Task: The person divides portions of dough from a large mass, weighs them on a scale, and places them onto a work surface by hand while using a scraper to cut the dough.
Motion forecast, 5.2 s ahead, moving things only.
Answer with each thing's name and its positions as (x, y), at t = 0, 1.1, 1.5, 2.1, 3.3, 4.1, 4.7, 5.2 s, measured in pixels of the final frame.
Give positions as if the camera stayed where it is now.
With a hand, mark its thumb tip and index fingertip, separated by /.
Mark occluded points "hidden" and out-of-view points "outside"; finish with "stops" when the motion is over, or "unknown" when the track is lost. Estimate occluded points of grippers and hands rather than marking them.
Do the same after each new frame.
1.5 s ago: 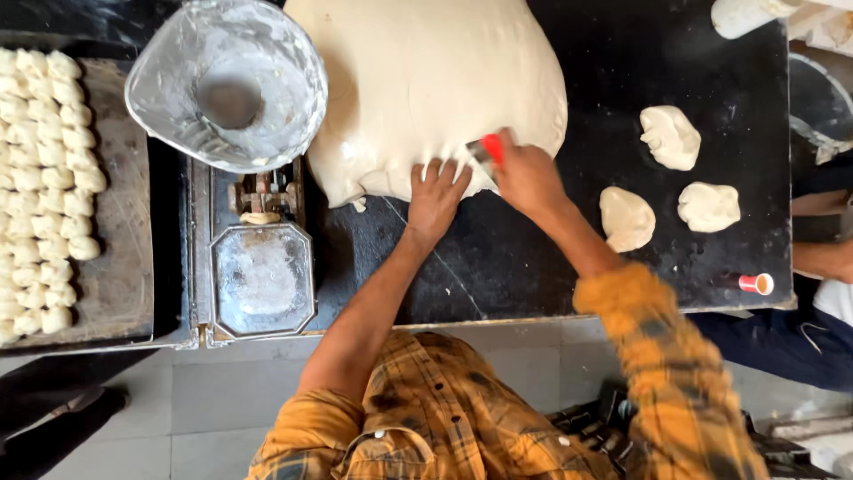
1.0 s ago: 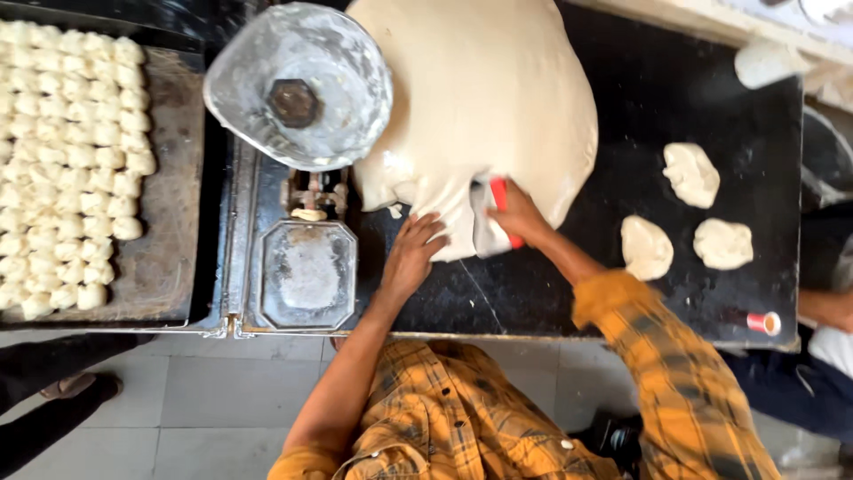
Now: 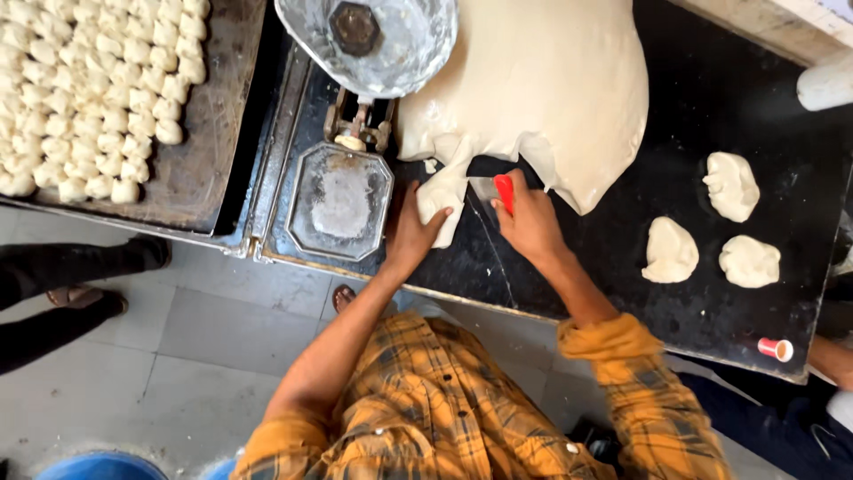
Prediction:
dough scraper with red handle: (494, 192) (546, 245) (546, 245) (528, 241) (522, 240) (523, 230) (521, 232) (580, 248)
dough portion: (441, 203) (434, 250) (346, 211) (344, 224) (344, 224) (344, 224) (388, 211) (701, 220)
left hand: (450, 209)/(417, 180) (434, 242)/(403, 192) (325, 189)/(302, 164) (239, 240)/(229, 220) (283, 221)/(257, 204) (275, 200)/(252, 177) (390, 201)/(364, 172) (583, 244)/(590, 182)
right hand: (494, 201)/(507, 182) (548, 234)/(564, 222) (549, 237)/(563, 225) (531, 229)/(544, 217) (524, 227)/(542, 222) (521, 220)/(548, 218) (508, 227)/(545, 211) (707, 220)/(755, 208)

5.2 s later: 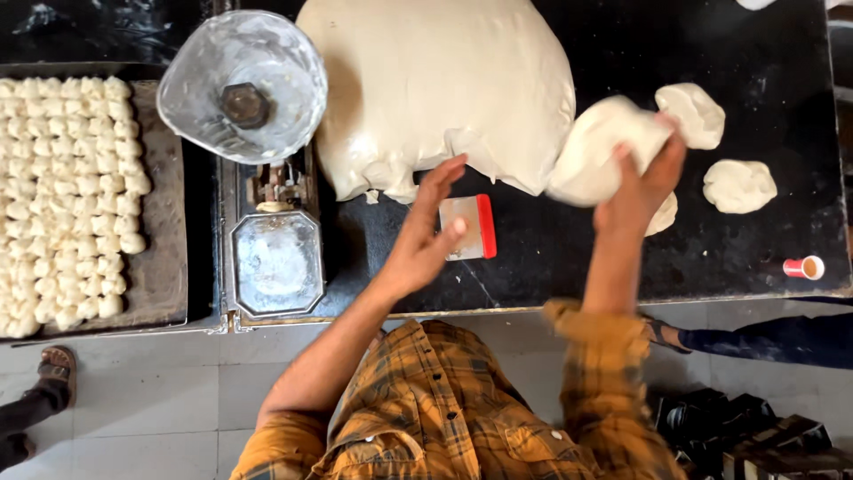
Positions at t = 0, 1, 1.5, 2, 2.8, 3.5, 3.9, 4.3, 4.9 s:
dough scraper with red handle: (468, 227) (423, 190) (356, 152) (308, 204) (302, 235) (396, 234) (486, 224) stops
dough portion: (606, 151) (594, 126) stops
dough portion: hidden hidden (374, 202) (360, 221) (383, 233) (398, 272) (404, 295) (250, 292) (240, 293)
left hand: (466, 223)/(455, 161) (385, 166)/(389, 142) (373, 234)/(376, 213) (371, 249)/(367, 239) (393, 240)/(353, 226) (397, 289)/(384, 259) (413, 285)/(386, 265) (249, 274)/(209, 255) (138, 316)/(108, 309)
right hand: (612, 148)/(657, 120) (448, 179)/(461, 158) (398, 156)/(390, 131) (362, 178)/(352, 175) (346, 209)/(337, 207) (413, 227)/(405, 208) (497, 205)/(500, 186) (499, 211)/(507, 190) (499, 209)/(512, 190)

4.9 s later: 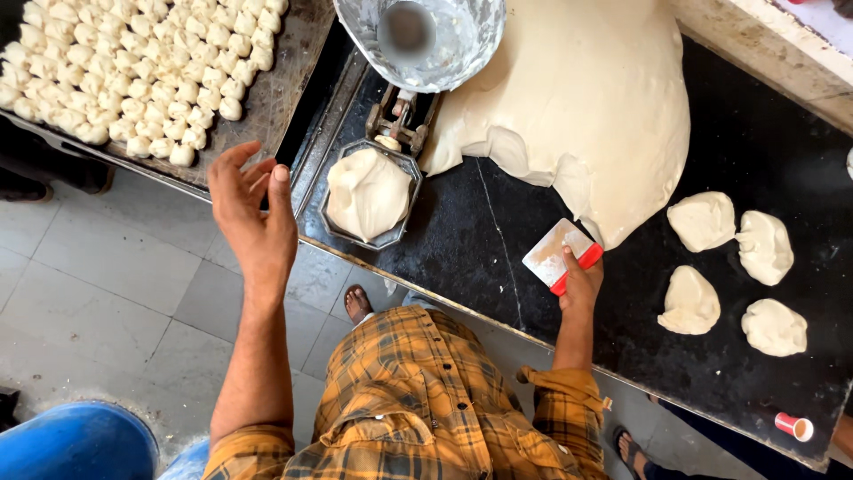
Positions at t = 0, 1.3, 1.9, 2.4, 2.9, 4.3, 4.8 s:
dough portion: (367, 195) (358, 190) (386, 195) (381, 193) (369, 189) (380, 193) (380, 193)
small dough scrap: hidden (424, 245) (467, 180) stops
left hand: (280, 166)/(258, 146) (396, 198)/(400, 178) (428, 220)/(409, 159) (357, 193)/(343, 161) (406, 209)/(405, 160) (350, 185)/(337, 156) (334, 191)/(326, 171)
right hand: (565, 248)/(582, 238) (428, 262)/(419, 253) (498, 200)/(514, 182) (467, 245)/(472, 228) (408, 207)/(403, 192) (484, 246)/(488, 235) (474, 249)/(476, 238)

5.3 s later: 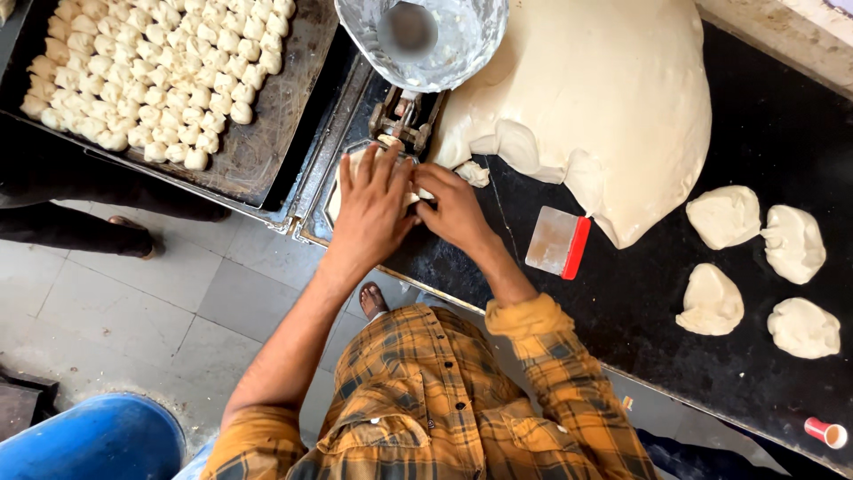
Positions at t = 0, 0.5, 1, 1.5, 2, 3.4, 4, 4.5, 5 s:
dough scraper with red handle: (558, 243) (558, 243) (558, 243) (558, 243) (558, 243) (558, 243) (558, 243) (558, 243) (577, 262)
dough portion: (371, 189) (364, 190) (385, 181) (385, 181) (385, 181) (522, 241) (826, 400) (774, 383) (774, 383)
small dough scrap: (422, 195) (493, 312) hidden hidden hidden hidden hidden hidden hidden
left hand: (411, 218)/(407, 159) (393, 193)/(401, 168) (440, 228)/(413, 146) (338, 185)/(328, 161) (328, 185)/(318, 159) (524, 264)/(503, 221) (536, 250)/(544, 234) (552, 223)/(548, 188) (584, 179)/(617, 155)
right hand: (419, 201)/(410, 177) (481, 308)/(458, 295) (515, 206)/(531, 188) (490, 254)/(492, 244) (494, 251)/(498, 241) (506, 273)/(525, 208) (801, 428)/outside (629, 283)/(643, 285) (572, 255)/(601, 241)

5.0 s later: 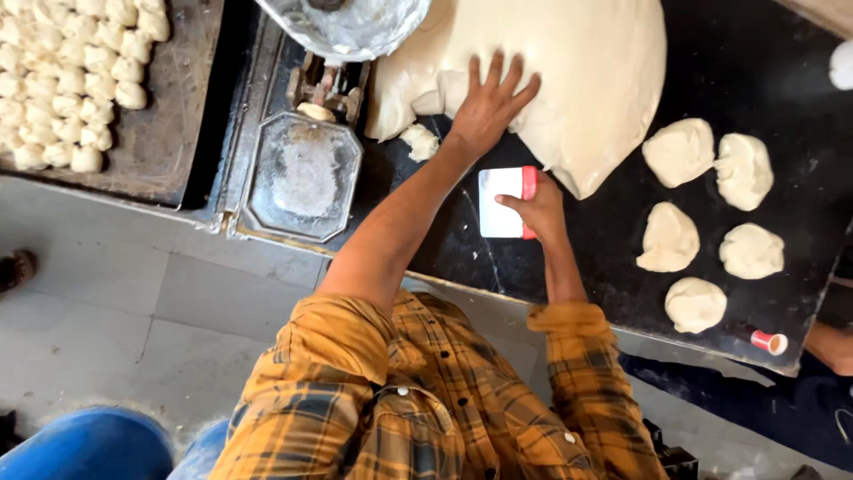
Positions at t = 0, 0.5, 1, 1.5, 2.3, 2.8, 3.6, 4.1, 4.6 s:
dough scraper with red handle: (508, 203) (473, 97) (470, 91) (467, 155) (402, 120) (533, 196) (534, 212) (518, 198) (521, 184)
dough portion: hidden (458, 137) (443, 135) (421, 150) (426, 191) (432, 211) (298, 183) stops
small dough lump: hidden hidden hidden hidden hidden hidden (416, 135) (416, 135) (413, 109)
left hand: (505, 108)/(535, 76) (465, 156)/(482, 140) (436, 187)/(437, 168) (452, 156)/(403, 132) (430, 184)/(402, 153) (437, 191)/(421, 183) (209, 144)/(201, 134) (404, 284)/(397, 275) (393, 255)/(386, 250)
right hand: (501, 195)/(531, 176) (495, 107)/(491, 84) (487, 118)/(484, 97) (447, 141)/(461, 111) (408, 124)/(402, 106) (534, 186)/(547, 176) (538, 208)/(551, 201) (517, 195)/(546, 189) (407, 118)/(416, 97)

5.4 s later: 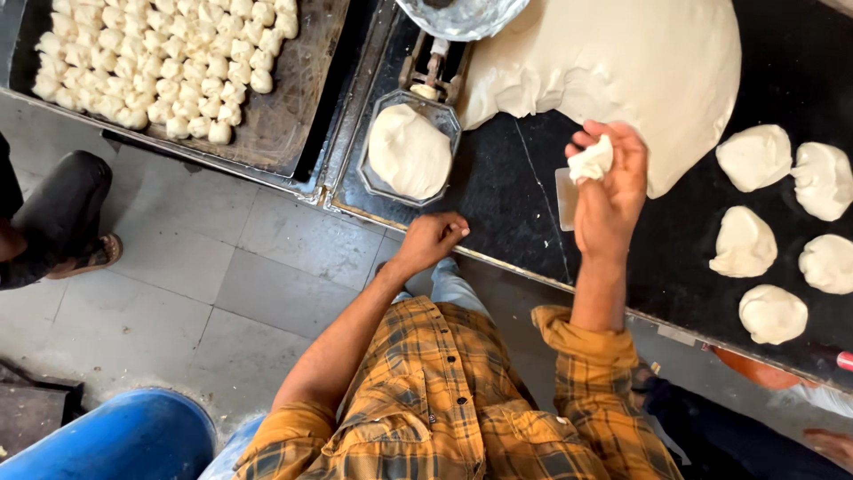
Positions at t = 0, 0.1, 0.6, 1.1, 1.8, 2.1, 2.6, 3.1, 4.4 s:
dough portion: (409, 152) (409, 152) (409, 152) (409, 152) (409, 152) (427, 157) (436, 168) (560, 184) outside
small dough lump: (590, 160) (581, 165) (427, 109) (427, 109) (427, 109) (438, 109) hidden hidden hidden
left hand: (465, 232)/(462, 228) (462, 232)/(460, 228) (450, 217)/(450, 217) (459, 224)/(458, 223) (429, 171)/(421, 166) (441, 126)/(428, 90) (460, 156)/(432, 134) (567, 141)/(539, 87) (537, 124)/(545, 59)
right hand: (582, 178)/(612, 134) (596, 157)/(599, 161) (550, 108)/(523, 83) (519, 208)/(514, 205) (463, 130)/(470, 100) (454, 125)/(455, 97) (435, 185)/(451, 135) (599, 182)/(588, 172) (622, 187)/(653, 186)

